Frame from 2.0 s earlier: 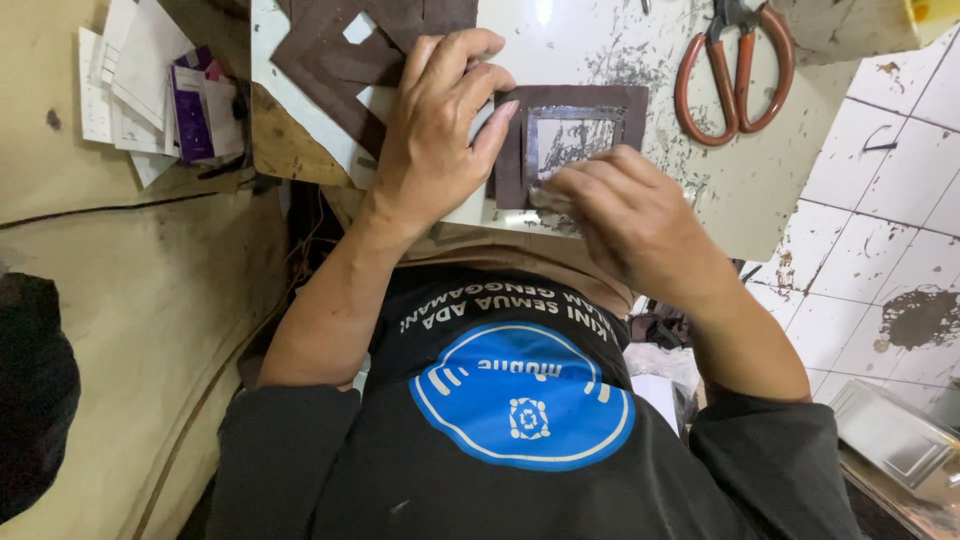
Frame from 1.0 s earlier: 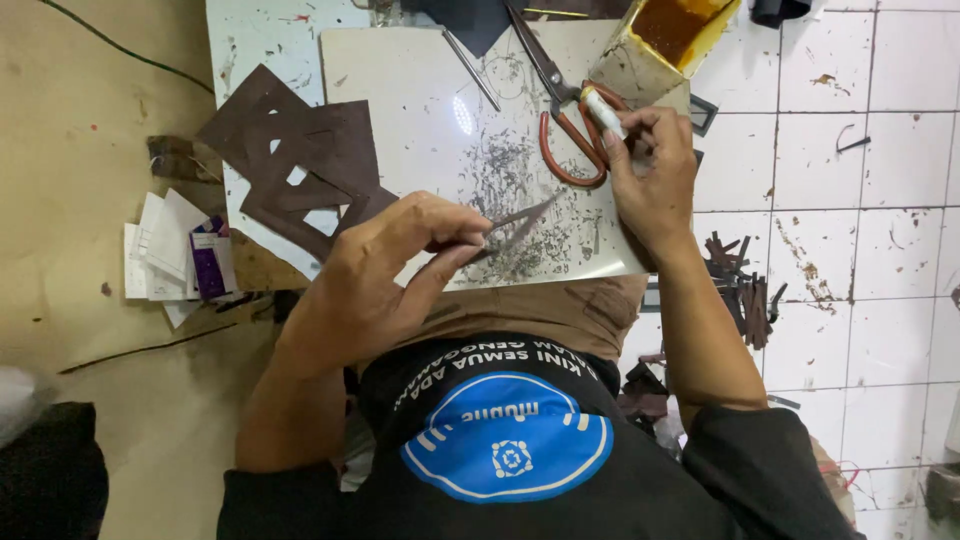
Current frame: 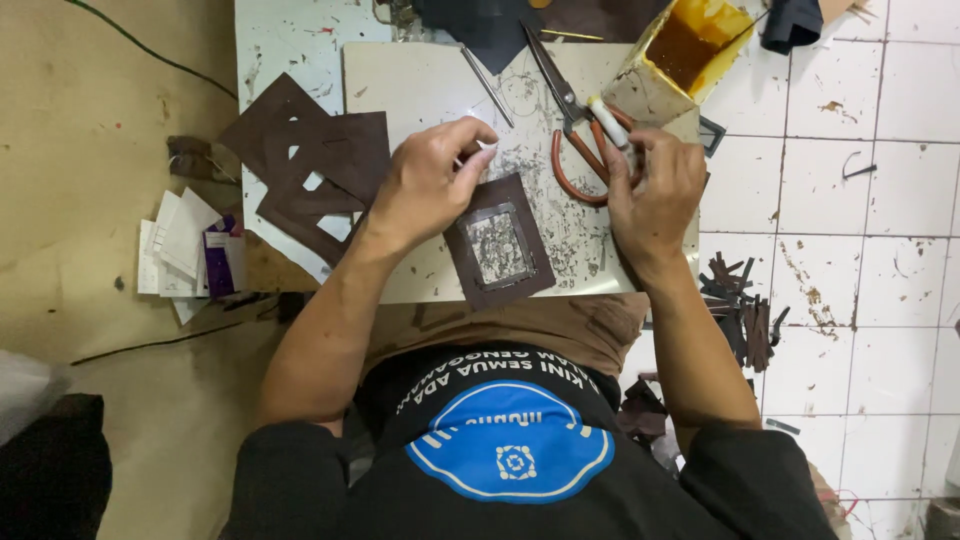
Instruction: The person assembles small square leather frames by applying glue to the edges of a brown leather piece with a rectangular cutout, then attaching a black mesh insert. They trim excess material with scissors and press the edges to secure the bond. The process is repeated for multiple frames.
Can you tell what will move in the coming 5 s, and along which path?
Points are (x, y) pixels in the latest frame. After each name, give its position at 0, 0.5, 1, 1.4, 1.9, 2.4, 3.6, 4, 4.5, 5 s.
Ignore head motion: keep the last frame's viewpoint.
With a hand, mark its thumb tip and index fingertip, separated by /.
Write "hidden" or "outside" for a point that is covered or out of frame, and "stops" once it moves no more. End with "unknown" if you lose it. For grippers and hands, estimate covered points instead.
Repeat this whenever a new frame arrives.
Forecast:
small white glue applicator: (607, 121) (555, 161) (543, 194) (543, 194) (555, 181) (561, 142) (571, 142) stops
clear plastic sheet: hidden hidden hidden hidden (430, 104) (456, 174) (488, 267) (483, 237) stops
left hand: (495, 154)/(497, 143) (444, 47)/(439, 25) (463, 18)/outside (441, 18)/(425, 33) (421, 140)/(422, 141) (461, 206)/(454, 196) (469, 282)/(469, 278) (465, 256)/(464, 263) (464, 244)/(455, 265) (467, 247)/(456, 267)
right hand: (612, 149)/(631, 141) (544, 163)/(546, 148) (583, 123)/(586, 119) (615, 146)/(621, 138) (559, 197)/(572, 187) (558, 155)/(582, 150) (520, 270)/(513, 260) (512, 239)/(526, 254) (510, 227)/(530, 244) (508, 227)/(532, 247)

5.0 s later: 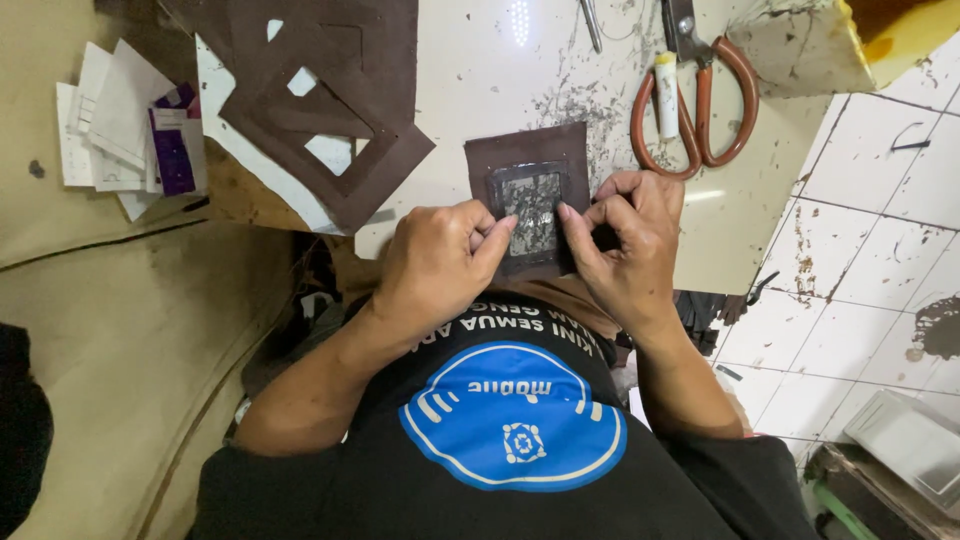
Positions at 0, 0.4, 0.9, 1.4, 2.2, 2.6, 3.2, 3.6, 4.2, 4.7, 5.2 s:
left hand: (508, 225)/(488, 244) (510, 225)/(490, 242) (507, 225)/(477, 247) (484, 218)/(493, 195) (479, 193)/(475, 157) (516, 292)/(519, 257) (512, 290)/(497, 257) (510, 277)/(498, 243) (463, 195)/(462, 177) (455, 253)/(433, 195) (506, 204)/(470, 132)
right hand: (563, 206)/(587, 236) (564, 206)/(589, 236) (566, 206)/(600, 223) (519, 163)/(604, 68) (613, 176)/(629, 133) (519, 235)/(584, 164) (485, 242)/(556, 122) (491, 145)/(571, 13) (523, 178)/(579, 84) (658, 164)/(599, 48) (817, 271)/(721, 112)

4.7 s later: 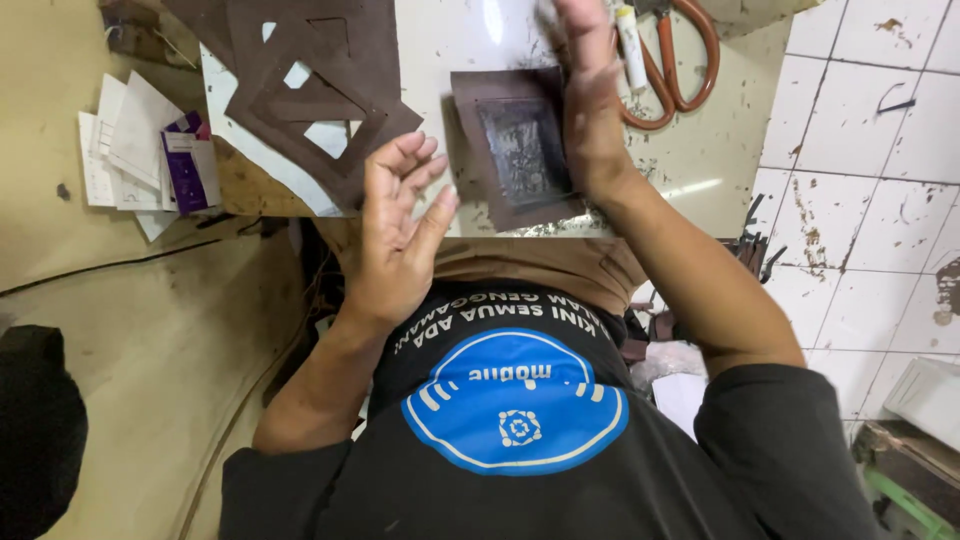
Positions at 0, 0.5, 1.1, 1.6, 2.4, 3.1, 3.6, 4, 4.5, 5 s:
brown leather frame: (519, 147) (506, 140) (499, 136) (499, 136) (500, 136) (505, 157) (506, 155) (498, 149) (486, 115) (486, 115)
small white glue applicator: (631, 46) (631, 46) (631, 46) (631, 46) (639, 44) (642, 54) (643, 66) (615, 85) (593, 91) (593, 91)
clear plastic sheet: (522, 153) (507, 147) (498, 145) (498, 145) (500, 145) (504, 163) (508, 165) (495, 161) (480, 122) (480, 122)
scissors with orange-red handles: (654, 8) (654, 8) (654, 8) (654, 8) (654, 8) (654, 8) (654, 8) (654, 8) (633, 3) (568, 94)
left hand: (447, 196)/(421, 143) (492, 150)/(450, 84) (675, 304)/(674, 222) (706, 335)/(706, 223) (483, 94)/(444, 24) (484, 108)/(450, 29) (491, 123)/(458, 37) (490, 116)/(497, 59) (398, 108)/(361, 38) (392, 177)/(350, 117)
right hand: (624, 72)/outside (779, 124)/outside (819, 54)/outside (905, 125)/outside (638, 84)/(666, 46) (649, 77)/(663, 55) (648, 90)/(665, 65) (618, 108)/(644, 79) (647, 85)/(687, 33) (622, 173)/(624, 109)

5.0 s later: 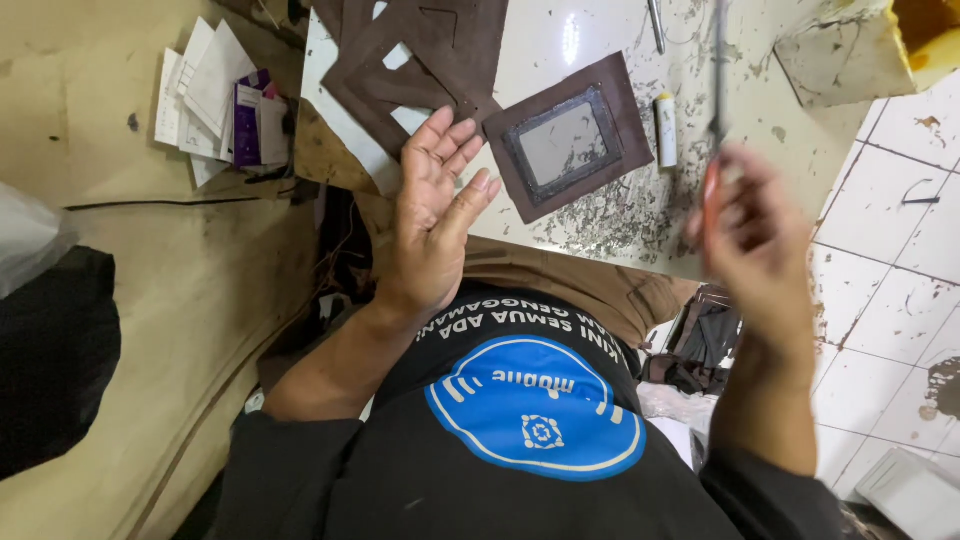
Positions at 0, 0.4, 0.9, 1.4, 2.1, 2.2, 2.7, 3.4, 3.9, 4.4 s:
brown leather frame: (567, 138) (567, 138) (567, 138) (599, 134) (601, 137) (602, 137) (599, 136) (600, 144) (596, 156) (599, 162)
clear plastic sheet: (562, 144) (562, 144) (562, 144) (595, 140) (599, 142) (600, 142) (596, 141) (597, 149) (594, 159) (595, 166)
scissors with orange-red handles: (715, 138) (620, 264) (629, 273) (637, 299) (620, 285) (619, 284) (619, 286) (619, 285) (616, 279) (615, 278)
left hand: (479, 177)/(449, 113) (502, 173)/(468, 104) (510, 167)/(476, 110) (538, 175)/(529, 136) (543, 181)/(537, 146) (543, 182)/(536, 145) (536, 180)/(532, 148) (536, 184)/(536, 154) (523, 178)/(529, 161) (527, 182)/(533, 171)
right hand: (694, 216)/(708, 157) (601, 310)/(603, 278) (615, 297)/(600, 274) (687, 325)/(575, 306) (664, 297)/(559, 294) (664, 294)/(557, 291) (669, 295)/(564, 293) (651, 302)/(563, 296) (652, 290)/(557, 286) (651, 288)/(559, 289)

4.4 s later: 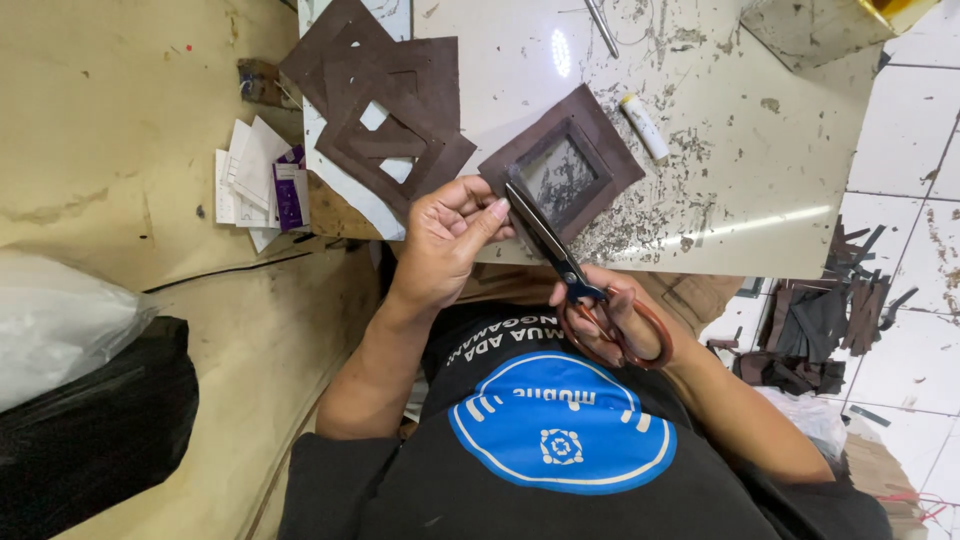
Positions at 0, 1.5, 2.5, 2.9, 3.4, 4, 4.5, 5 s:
brown leather frame: (559, 172) (544, 173) (530, 181) (540, 177) (544, 175) (519, 187) (509, 191) (550, 180)
clear plastic sheet: (557, 177) (542, 181) (528, 189) (538, 182) (540, 181) (517, 194) (508, 196) (558, 184)
scissors with orange-red handles: (579, 285) (738, 112) stops
left hand: (501, 203)/(507, 191) (505, 240)/(504, 222) (479, 208)/(477, 176) (479, 223)/(492, 200) (515, 247)/(515, 231) (477, 232)/(475, 202) (677, 334)/(661, 231) (578, 136)/(550, 66)
right hand: (629, 289)/(552, 300) (724, 160)/(766, 106) (585, 172)/(558, 109) (562, 256)/(518, 211) (604, 224)/(581, 173) (717, 198)/(660, 120) (711, 152)/(592, 81) (831, 184)/(719, 134)

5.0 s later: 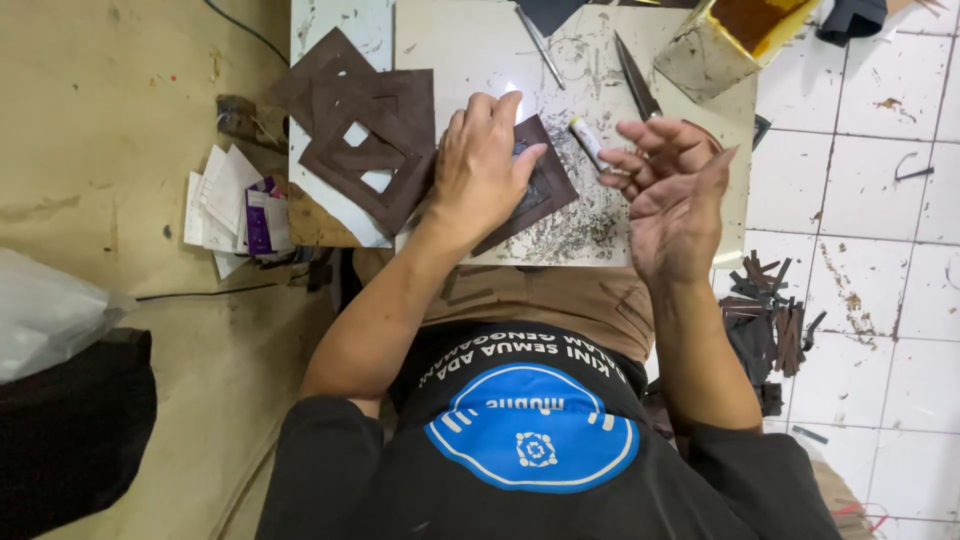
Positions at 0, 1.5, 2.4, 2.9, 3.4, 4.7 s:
brown leather frame: (518, 187) (633, 234) (817, 197) hidden hidden hidden
clear plastic sheet: (525, 191) (612, 240) (815, 196) hidden hidden hidden
left hand: (540, 150)/(513, 94) (640, 196)/(634, 178) (629, 206)/(631, 200) (636, 208)/(646, 197) (637, 280)/(643, 189) (351, 180)/(298, 145)
right hand: (734, 153)/(651, 128) (631, 252)/(631, 213) (843, 211)/(848, 202) (889, 215)/(884, 190) (621, 299)/(617, 152) (541, 207)/(533, 196)

